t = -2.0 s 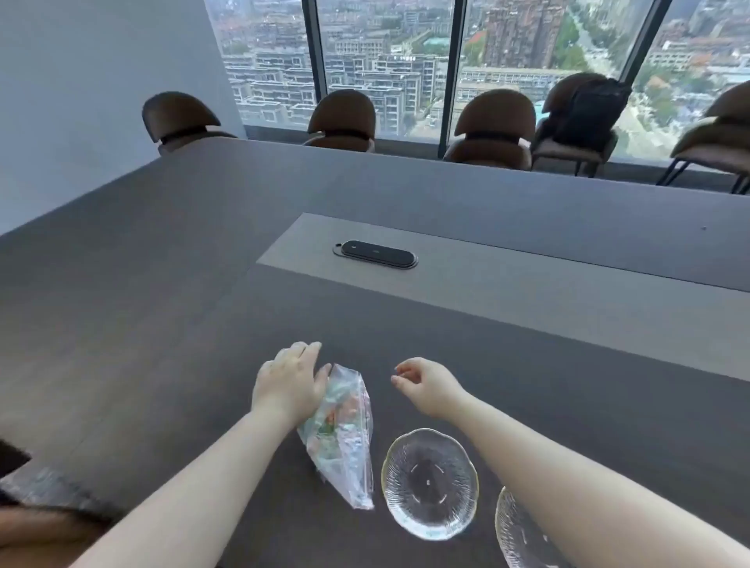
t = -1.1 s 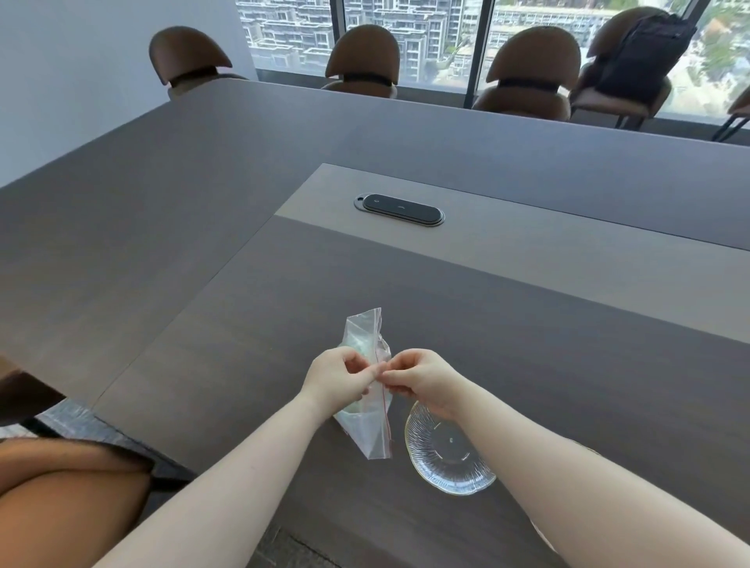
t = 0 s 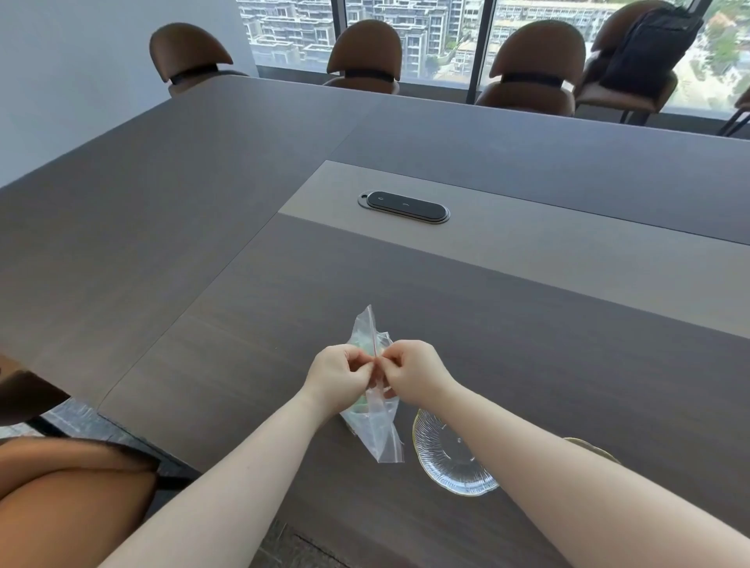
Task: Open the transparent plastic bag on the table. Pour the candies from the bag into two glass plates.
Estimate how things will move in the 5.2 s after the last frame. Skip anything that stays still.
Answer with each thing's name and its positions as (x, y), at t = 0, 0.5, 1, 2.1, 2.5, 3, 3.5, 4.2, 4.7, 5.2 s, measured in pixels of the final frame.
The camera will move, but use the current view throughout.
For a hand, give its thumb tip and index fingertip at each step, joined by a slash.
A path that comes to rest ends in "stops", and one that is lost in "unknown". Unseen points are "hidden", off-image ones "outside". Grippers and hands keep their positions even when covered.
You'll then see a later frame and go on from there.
transparent plastic zip bag: (373, 389) (362, 367) (385, 336) (491, 383) (498, 419) (518, 413) (508, 403) (510, 377) (521, 377) (576, 389)
left hand: (370, 366)/(377, 375) (299, 327)/(293, 334) (332, 287)/(346, 280) (411, 351)/(424, 357) (410, 401)/(420, 409) (419, 405)/(421, 396) (459, 413)/(462, 375) (446, 386)/(450, 389) (450, 382)/(457, 387) (495, 383)/(508, 387)
right hand: (381, 357)/(385, 377) (429, 337)/(434, 339) (464, 298)/(435, 318) (554, 364)/(545, 369) (557, 387)/(574, 390) (540, 370)/(562, 372) (530, 364)/(554, 362) (533, 346)/(565, 339) (562, 344)/(598, 342) (634, 352)/(673, 354)

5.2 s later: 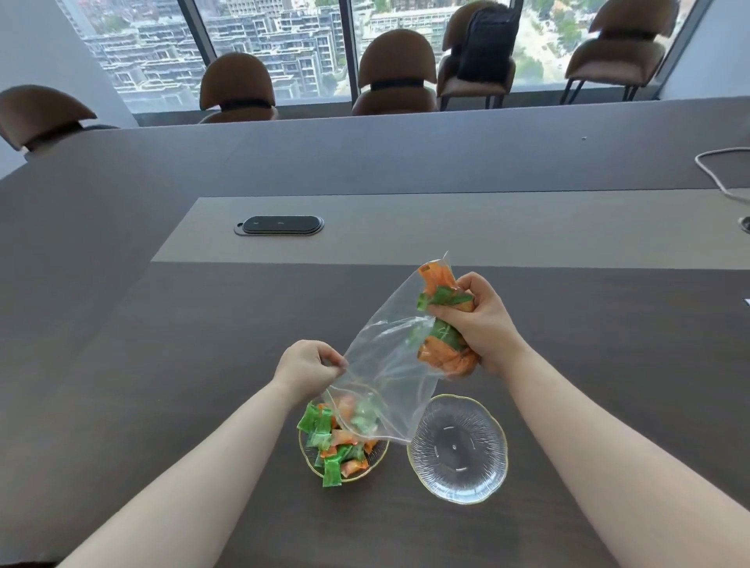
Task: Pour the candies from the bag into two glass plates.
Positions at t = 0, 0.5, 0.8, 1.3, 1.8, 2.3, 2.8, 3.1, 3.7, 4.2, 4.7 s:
transparent plastic zip bag: (398, 354) (500, 382) (500, 390) (482, 389) (485, 400) (474, 391) (472, 393) (475, 398) (474, 406) (476, 401) (459, 370)
left hand: (344, 369)/(349, 370) (441, 391)/(448, 394) (443, 399)/(450, 403) (430, 410)/(436, 416) (468, 396)/(444, 347) (471, 332)/(470, 331) (459, 346)/(444, 346) (448, 358)/(430, 357) (447, 367)/(428, 363) (447, 355)/(426, 352) (417, 324)/(406, 322)
right hand: (429, 309)/(452, 302) (545, 343)/(569, 339) (536, 350)/(563, 347) (502, 355)/(530, 342) (499, 367)/(521, 344) (508, 391)/(506, 367) (530, 372)/(529, 371) (530, 374)/(536, 374) (516, 367)/(522, 368) (518, 358)/(522, 358) (505, 329)/(506, 330)

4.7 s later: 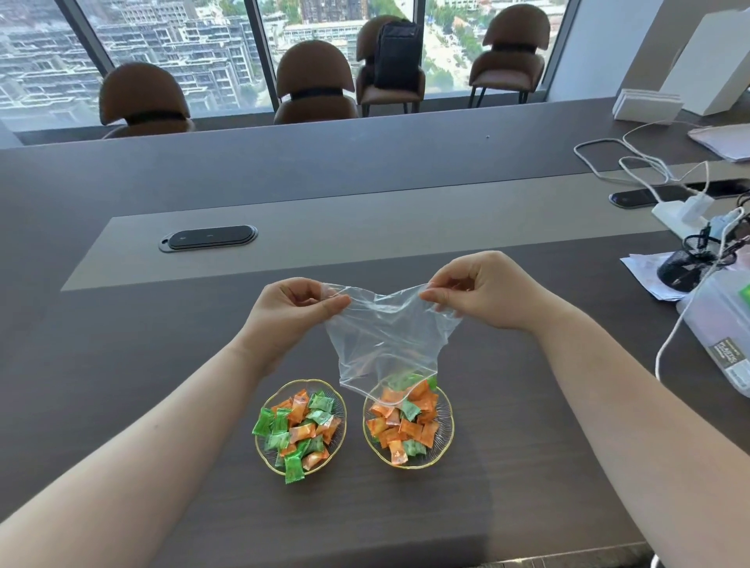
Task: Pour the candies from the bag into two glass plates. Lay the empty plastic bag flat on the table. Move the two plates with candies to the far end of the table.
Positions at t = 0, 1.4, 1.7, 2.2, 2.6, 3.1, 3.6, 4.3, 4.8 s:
transparent plastic zip bag: (389, 337) (160, 401) (175, 417) (167, 413) (165, 404) (165, 404) (165, 404) (165, 404) hidden
gold-rimmed glass plate: (300, 427) (300, 427) (300, 427) (300, 427) (300, 427) (301, 428) (325, 391) (373, 254) (388, 221)
gold-rimmed glass plate: (408, 423) (408, 423) (408, 423) (408, 423) (408, 423) (407, 421) (410, 392) (454, 251) (462, 219)
left hand: (347, 302)/(338, 303) (134, 317)/(126, 323) (153, 331)/(147, 329) (181, 330)/(184, 328) (251, 360)/(257, 357) (261, 418)/(269, 420) (282, 383)/(294, 386) (341, 268)/(349, 264) (368, 241)/(367, 236)
right hand: (423, 295)/(424, 296) (207, 319)/(210, 324) (218, 330)/(222, 327) (249, 318)/(251, 322) (366, 336)/(364, 336) (443, 411)/(437, 400) (449, 378)/(435, 371) (483, 267)/(480, 258) (481, 239)/(486, 233)

